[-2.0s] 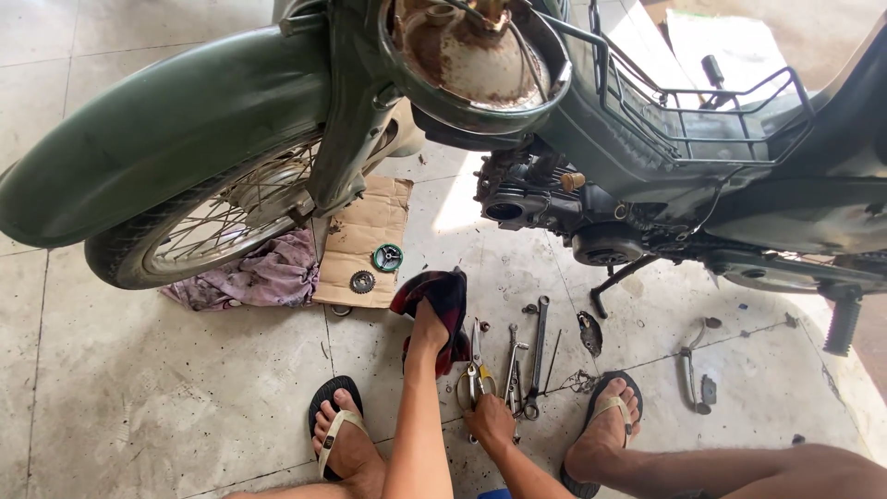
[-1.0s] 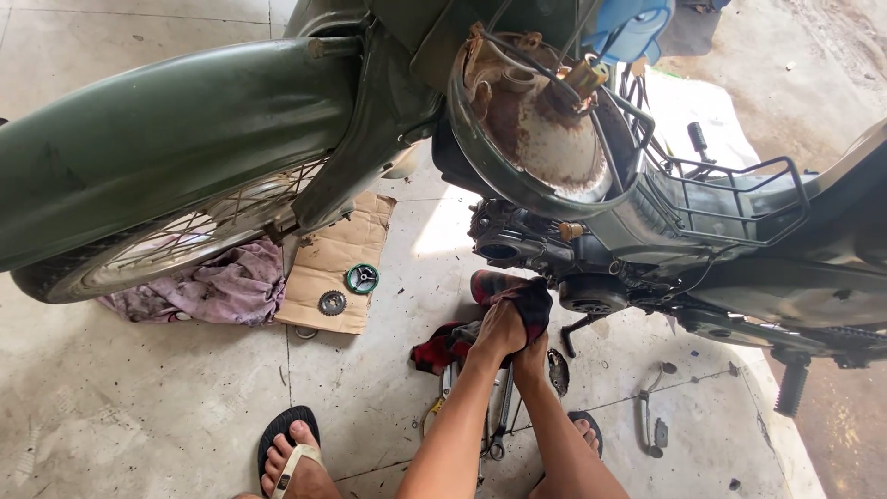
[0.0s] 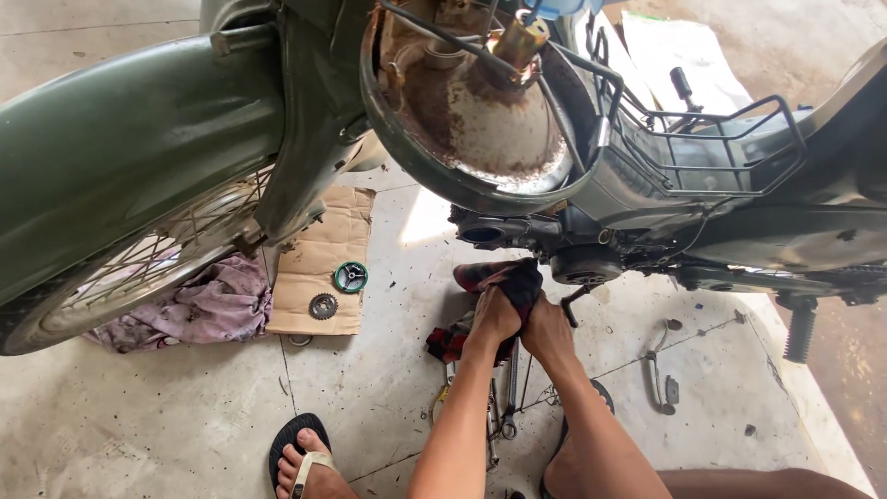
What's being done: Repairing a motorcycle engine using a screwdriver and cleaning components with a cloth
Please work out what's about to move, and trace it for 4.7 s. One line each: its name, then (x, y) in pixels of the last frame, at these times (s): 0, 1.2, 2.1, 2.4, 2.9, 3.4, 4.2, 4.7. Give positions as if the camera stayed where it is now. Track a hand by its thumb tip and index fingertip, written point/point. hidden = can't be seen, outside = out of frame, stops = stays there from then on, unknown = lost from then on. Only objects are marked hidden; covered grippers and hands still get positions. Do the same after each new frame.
red and black cloth: (502, 291) (510, 309) (507, 297) (506, 295) (503, 298) (503, 295) (500, 294) (491, 289)
silver metal wrench: hidden (551, 302) hidden hidden (533, 328) (540, 321) hidden hidden
left hand: (546, 285)/(545, 269) (545, 285)/(547, 274) (529, 293)/(536, 277) (524, 291)/(538, 271) (527, 286)/(537, 272) (523, 282)/(538, 287) (524, 290)/(537, 280) (516, 276)/(526, 265)
right hand: (539, 321)/(550, 305) (544, 319)/(554, 316) (540, 326)/(547, 311) (521, 312)/(527, 311) (536, 304)/(535, 303) (536, 313)/(537, 314) (525, 300)/(525, 304) (525, 299)/(525, 297)

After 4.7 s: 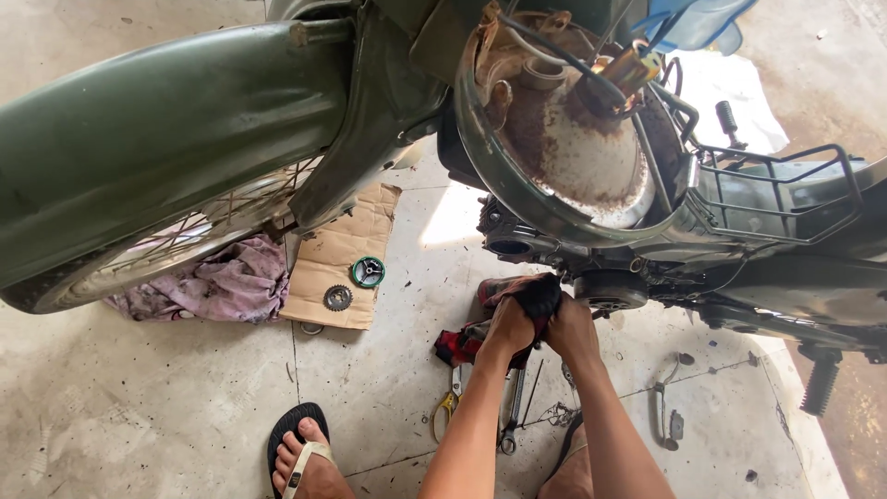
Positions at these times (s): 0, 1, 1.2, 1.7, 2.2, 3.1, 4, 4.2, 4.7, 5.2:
red and black cloth: (518, 301) (520, 293) (519, 291) (519, 291) (513, 289) (498, 289) (492, 302) (491, 306) (508, 306) (504, 314)
silver metal wrench: hidden (565, 309) (562, 309) (556, 309) (553, 304) hidden (525, 284) (516, 272) (557, 301) (555, 317)
left hand: (547, 290)/(558, 280) (546, 279)/(557, 271) (543, 282)/(555, 272) (540, 281)/(555, 273) (530, 279)/(541, 282) (529, 284)/(539, 273) (504, 287)/(495, 274) (509, 288)/(506, 284) (529, 296)/(538, 301) (529, 320)/(536, 315)
right hand: (552, 316)/(552, 313) (559, 312)/(560, 306) (548, 304)/(548, 299) (561, 295)/(562, 292) (547, 303)/(551, 296) (539, 293)/(534, 294) (524, 294)/(522, 275) (518, 278)/(512, 259) (556, 311)/(551, 303) (535, 321)/(531, 319)

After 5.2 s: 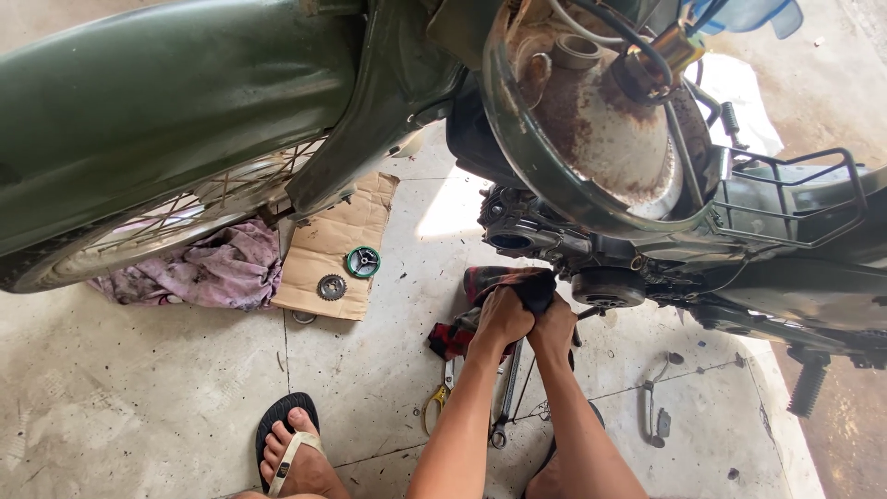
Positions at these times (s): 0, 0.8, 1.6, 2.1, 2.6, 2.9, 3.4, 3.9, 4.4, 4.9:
red and black cloth: (504, 294) (515, 301) (525, 316) (518, 321) (530, 319) (517, 318) (514, 315) (519, 314) (522, 322) (512, 326)
silver metal wrench: (556, 301) (551, 324) (581, 316) (579, 320) (577, 324) (575, 327) (552, 344) (559, 341) (566, 337) (568, 334)
left hand: (530, 301)/(537, 297) (528, 303)/(541, 293) (541, 328)/(559, 310) (540, 334)/(553, 312) (547, 336)/(568, 306) (539, 327)/(561, 288) (535, 329)/(552, 299) (543, 332)/(558, 319) (540, 331)/(558, 307) (540, 311)/(534, 305)
right hand: (534, 304)/(531, 301) (553, 319)/(558, 322) (580, 324)/(571, 327) (540, 327)/(540, 337) (558, 338)/(561, 351) (563, 337)/(564, 349) (554, 340)/(557, 341) (557, 332)/(562, 332) (562, 335)/(562, 332) (566, 341)/(560, 339)

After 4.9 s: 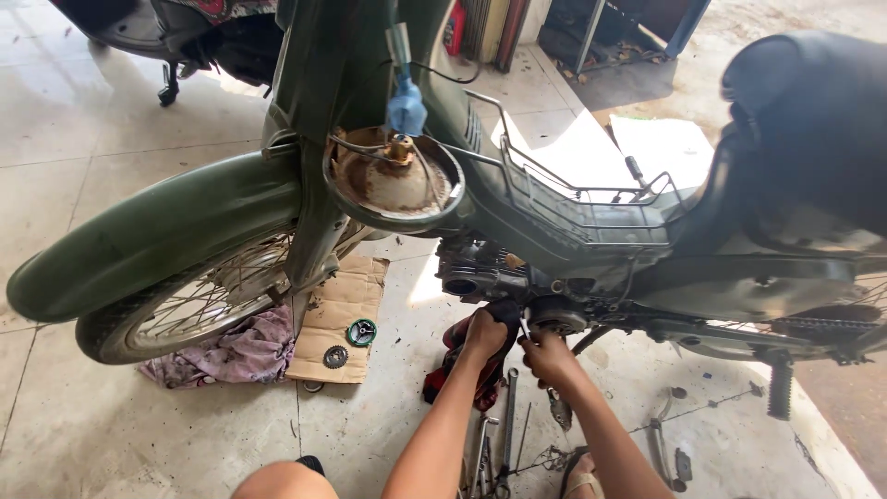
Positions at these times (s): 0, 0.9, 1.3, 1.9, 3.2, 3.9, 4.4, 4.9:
silver metal wrench: (528, 337) (511, 349) (512, 346) (534, 322) (524, 341) (521, 331) (524, 330) (530, 330)
left hand: (506, 320)/(502, 317) (491, 323)/(491, 316) (495, 327)/(492, 318) (502, 326)/(507, 311) (523, 324)/(523, 309) (512, 321)/(514, 305) (518, 318)/(517, 304) (523, 313)/(522, 303)
right hand: (525, 343)/(523, 343) (505, 364)/(511, 357) (506, 366)/(511, 362) (541, 333)/(545, 351) (511, 366)/(519, 360) (513, 340)/(515, 347) (516, 346)/(522, 350) (521, 341)/(523, 341)

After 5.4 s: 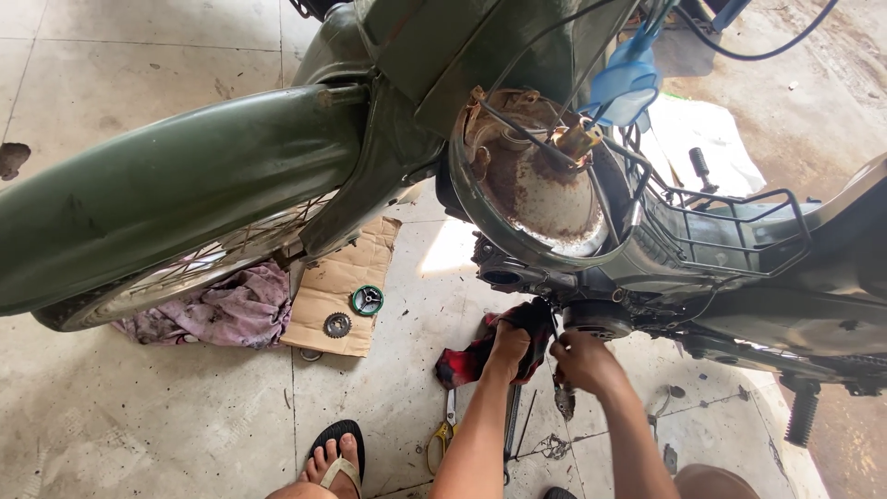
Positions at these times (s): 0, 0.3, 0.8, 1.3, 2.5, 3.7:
red and black cloth: (510, 337) (500, 343) (499, 338) (499, 332) (497, 331) (481, 304)
silver metal wrench: (557, 338) (538, 351) (544, 338) (532, 341) (556, 331) (533, 311)
left hand: (531, 331)/(538, 318) (529, 336)/(530, 326) (526, 335)/(534, 330) (522, 328)/(527, 318) (517, 322)/(526, 317) (496, 305)/(503, 296)
right hand: (552, 350)/(556, 361) (531, 356)/(537, 350) (539, 343)/(537, 344) (525, 341)/(525, 350) (549, 333)/(537, 339) (530, 310)/(532, 327)

